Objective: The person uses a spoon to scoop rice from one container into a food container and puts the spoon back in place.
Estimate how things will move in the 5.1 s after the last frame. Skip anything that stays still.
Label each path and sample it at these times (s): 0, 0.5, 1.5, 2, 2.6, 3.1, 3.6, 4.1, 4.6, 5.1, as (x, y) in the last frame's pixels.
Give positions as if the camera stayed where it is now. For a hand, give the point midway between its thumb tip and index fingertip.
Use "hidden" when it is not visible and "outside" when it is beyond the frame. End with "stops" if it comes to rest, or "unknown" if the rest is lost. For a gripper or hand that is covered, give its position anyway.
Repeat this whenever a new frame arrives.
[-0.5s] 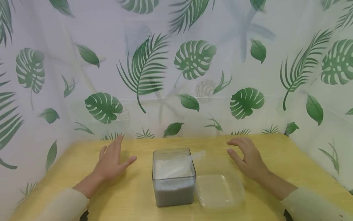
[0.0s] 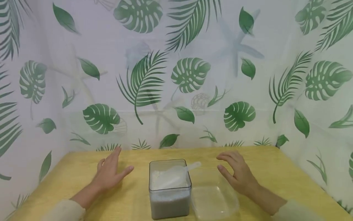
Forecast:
translucent plastic scoop: (174, 175) (174, 175) (175, 173) (175, 174) (175, 170) (178, 172) (176, 175) (176, 177) (175, 177) (167, 178)
left hand: (136, 151) (146, 163) (163, 177) (164, 177) (165, 178) stops
right hand: (219, 156) (216, 158) (197, 161) (193, 166) (195, 160) (195, 160) (194, 165) (194, 170) (194, 172) (188, 174)

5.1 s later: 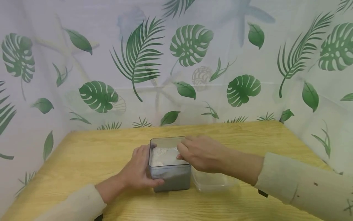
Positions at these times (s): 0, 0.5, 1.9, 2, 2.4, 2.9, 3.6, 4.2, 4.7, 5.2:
translucent plastic scoop: (169, 157) (171, 155) (173, 153) (174, 153) (177, 151) (183, 146) (210, 144) (219, 151) (219, 158) (218, 156)
right hand: (188, 153) (190, 153) (195, 151) (196, 150) (199, 149) (206, 145) (229, 145) (237, 151) (235, 155) (235, 153)

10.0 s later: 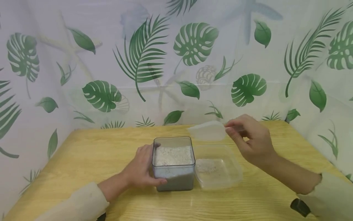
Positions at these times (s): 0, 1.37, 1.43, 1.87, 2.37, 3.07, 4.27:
translucent plastic scoop: (210, 131) (173, 149) (174, 149) (174, 152) (175, 153) (176, 156) (190, 143)
right hand: (227, 127) (190, 142) (189, 143) (190, 147) unknown

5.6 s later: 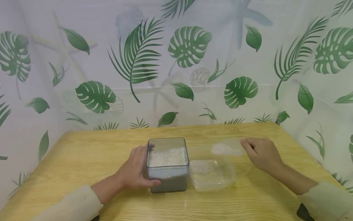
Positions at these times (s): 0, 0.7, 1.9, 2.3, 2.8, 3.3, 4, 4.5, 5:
translucent plastic scoop: (229, 147) (229, 151) (224, 149) (223, 150) (222, 151) (222, 151) (222, 151) (226, 150) (226, 150)
right hand: (248, 145) (246, 148) (241, 146) (240, 146) (238, 146) (238, 147) (237, 149) (240, 148) (240, 147)

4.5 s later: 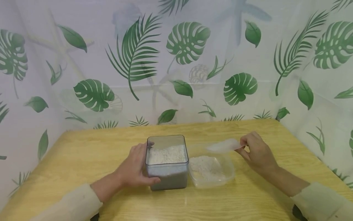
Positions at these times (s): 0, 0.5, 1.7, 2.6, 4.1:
translucent plastic scoop: (226, 146) (225, 146) (240, 148) (238, 150) (235, 151)
right hand: (239, 144) (240, 143) (251, 155) (248, 157) (246, 158)

